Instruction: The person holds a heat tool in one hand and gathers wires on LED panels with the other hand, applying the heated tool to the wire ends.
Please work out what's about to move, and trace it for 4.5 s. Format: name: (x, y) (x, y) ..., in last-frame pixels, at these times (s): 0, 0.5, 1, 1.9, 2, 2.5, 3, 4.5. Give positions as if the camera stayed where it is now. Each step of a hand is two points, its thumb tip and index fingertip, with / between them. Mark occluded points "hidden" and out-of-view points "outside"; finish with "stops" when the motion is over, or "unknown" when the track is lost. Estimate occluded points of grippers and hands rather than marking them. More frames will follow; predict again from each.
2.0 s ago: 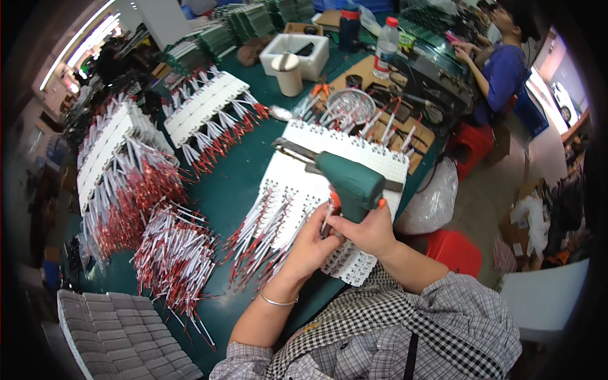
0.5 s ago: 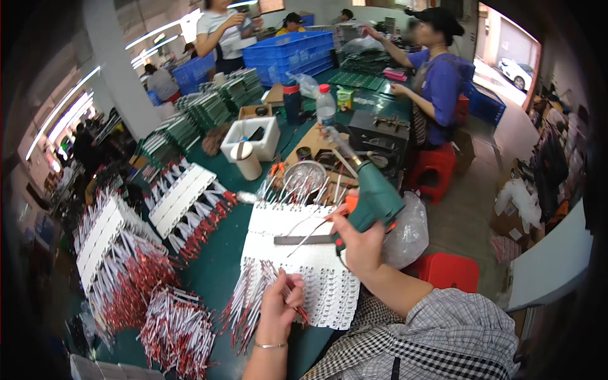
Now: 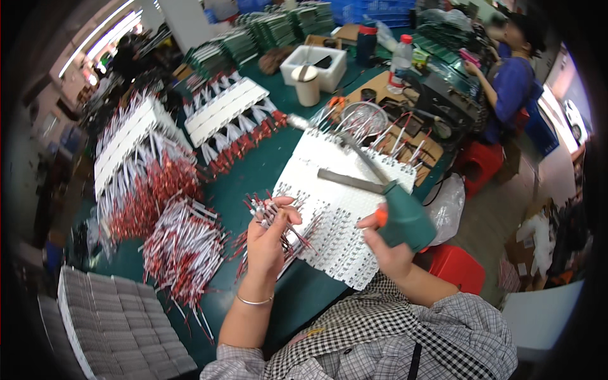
green soldering gun with orange trigger: (399, 209) (396, 201) (366, 207) (364, 205) (372, 208) (386, 195) (385, 215) (393, 223)
handful of red-tipped white wires: (272, 218) (269, 231) (321, 255) (333, 273) (341, 274) (315, 241) (310, 233) (316, 230)
left hand: (283, 209)/(288, 200) (281, 226)/(281, 224) (334, 249)/(336, 240) (338, 263)/(342, 246) (342, 265)/(349, 246) (317, 239)/(319, 218) (300, 233)/(312, 213) (300, 231)/(315, 213)
right hand: (363, 232)/(370, 212) (369, 232)/(376, 204) (350, 243)/(352, 229) (353, 238)/(356, 229) (357, 239)/(359, 228) (376, 230)/(374, 205) (382, 244)/(383, 227) (389, 252)/(387, 228)

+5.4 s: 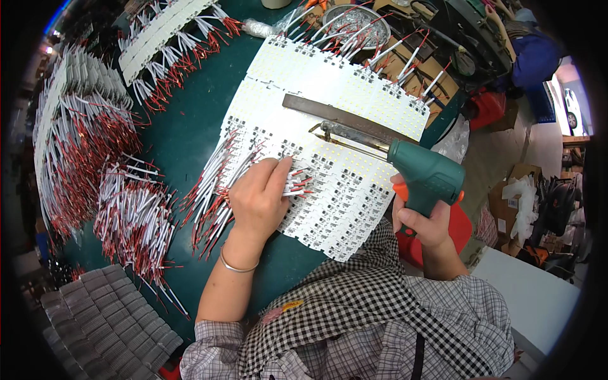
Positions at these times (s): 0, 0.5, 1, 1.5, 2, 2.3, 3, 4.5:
green soldering gun with orange trigger: (418, 170) (415, 193) (394, 222) (386, 228) (383, 230) (379, 231) (376, 233) (381, 242)
handful of red-tipped white wires: (290, 184) (267, 243) (274, 252) (280, 252) stops
left hand: (273, 182)/(287, 160) (258, 233)/(269, 217) (263, 245)/(272, 228) (266, 251)/(278, 231) (265, 251)/(278, 231) (265, 249)/(276, 231) (269, 245)/(276, 231) (266, 251)/(282, 233)
right hand: (400, 214)/(401, 174) (402, 238)/(401, 203) (386, 259)/(387, 240) (379, 264)/(381, 248) (378, 266)/(376, 244) (377, 265)/(374, 235) (373, 266)/(368, 243) (377, 275)/(376, 259)

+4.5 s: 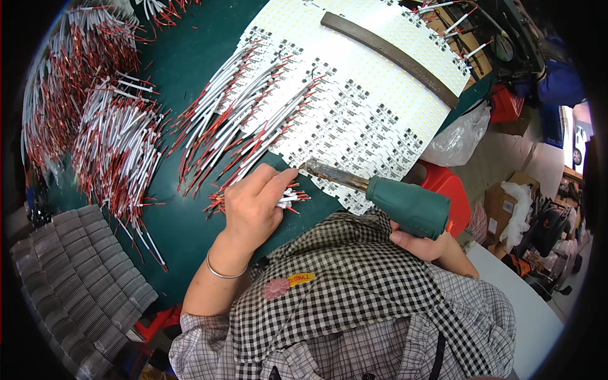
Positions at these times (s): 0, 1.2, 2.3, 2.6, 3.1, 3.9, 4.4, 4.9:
green soldering gun with orange trigger: (401, 201) (428, 179) (415, 183) (411, 184) (403, 185) (420, 188) (406, 198) (437, 177)
handful of red-tipped white wires: (285, 198) (284, 185) (294, 186) (294, 186) (294, 187) (295, 192) (295, 193) (301, 191)
left hand: (267, 194)/(292, 172) (272, 175)/(285, 164) (272, 182)/(296, 162) (276, 181)/(296, 161) (276, 181)/(296, 160) (280, 182)/(301, 166) (284, 182)/(302, 166) (285, 184)/(303, 164)
right hand: (391, 239)/(394, 219) (412, 222)/(411, 182) (399, 227)/(403, 205) (398, 225)/(402, 200) (393, 225)/(395, 197) (407, 227)/(409, 201) (396, 234)/(399, 216) (417, 222)/(417, 181)

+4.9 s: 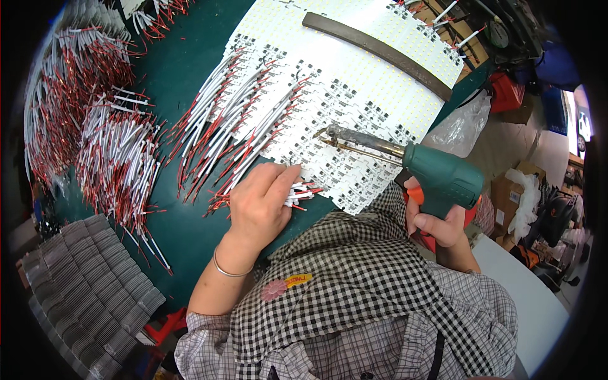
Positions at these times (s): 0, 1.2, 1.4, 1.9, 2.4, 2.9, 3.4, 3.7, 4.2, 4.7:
green soldering gun with orange trigger: (434, 173) (416, 179) (412, 180) (403, 182) (424, 176) (415, 190) (407, 194) (437, 178) (440, 170) (429, 174)
handful of red-tipped white wires: (295, 194) (289, 185) (290, 185) (292, 186) (291, 183) (286, 184) (284, 182) (286, 182) (263, 179) (288, 184)
left hand: (280, 187)/(295, 167) (269, 182)/(292, 156) (271, 184)/(293, 157) (271, 183)/(293, 158) (269, 184)/(293, 156) (269, 184)/(297, 159) (271, 178)/(297, 159) (273, 178)/(298, 159) (266, 159)/(272, 145) (272, 175)/(296, 149)
right hand: (415, 220)/(413, 178) (403, 223)/(402, 198) (399, 222)/(402, 203) (392, 220)/(394, 202) (407, 220)/(405, 187) (404, 225)/(400, 197) (397, 230)/(401, 206) (413, 225)/(411, 187) (422, 217)/(420, 174) (412, 220)/(411, 184)

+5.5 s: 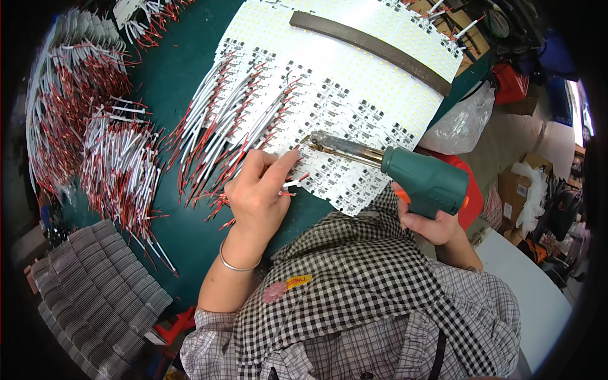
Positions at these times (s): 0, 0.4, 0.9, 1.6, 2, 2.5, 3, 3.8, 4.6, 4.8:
green soldering gun with orange trigger: (416, 175) (412, 174) (410, 175) (428, 180) (417, 185) (440, 173) (442, 166) (438, 168) (436, 168) (433, 166)
handful of red-tipped white wires: (285, 187) (286, 177) (287, 180) (292, 183) (292, 182) (294, 183) (219, 176) (263, 158) (290, 157) (296, 166)
left hand: (270, 180)/(292, 153) (267, 179)/(288, 153) (271, 176)/(290, 153) (275, 175)/(297, 154) (275, 175)/(298, 154) (276, 176)/(299, 155) (233, 155)/(227, 147) (275, 146)/(281, 127) (285, 153)/(289, 144) (279, 159)/(294, 146)
right hand: (402, 218)/(398, 178) (400, 217)/(395, 185) (397, 216)/(397, 194) (414, 224)/(409, 188) (404, 222)/(404, 205) (418, 221)/(415, 184) (422, 214)/(422, 172) (420, 214)/(420, 172) (418, 213)/(417, 172) (417, 213)/(412, 173)

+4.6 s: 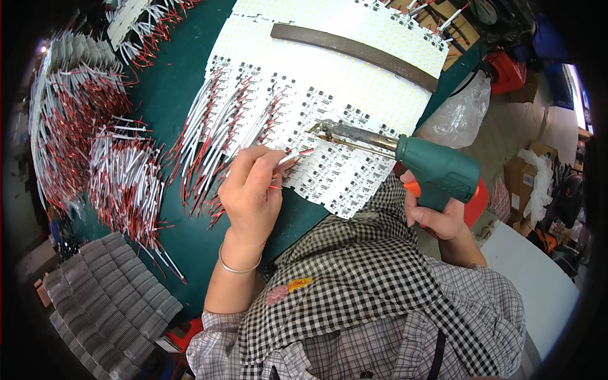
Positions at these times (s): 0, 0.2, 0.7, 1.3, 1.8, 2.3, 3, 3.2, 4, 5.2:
green soldering gun with orange trigger: (429, 165) (427, 164) (420, 165) (408, 167) (415, 162) (423, 171) (412, 185) (425, 175) (444, 157) (442, 156)
handful of red-tipped white wires: (282, 165) (289, 173) (288, 171) (288, 172) (288, 172) (288, 174) (293, 175) (293, 176) (247, 228) (298, 173)
left hand: (278, 161)/(280, 152) (273, 167)/(285, 154) (269, 170)/(287, 150) (271, 172)/(288, 151) (274, 170)/(289, 151) (275, 170)/(293, 153) (279, 169)/(296, 153) (280, 169)/(297, 154) (268, 211)/(264, 201) (273, 170)/(297, 144)
right hand: (414, 212)/(410, 171) (413, 212)/(405, 172) (407, 211)/(400, 175) (396, 210)/(396, 190) (403, 211)/(395, 178) (410, 215)/(403, 180) (402, 216)/(399, 197) (409, 218)/(406, 186) (424, 208)/(422, 159) (422, 206)/(418, 164)

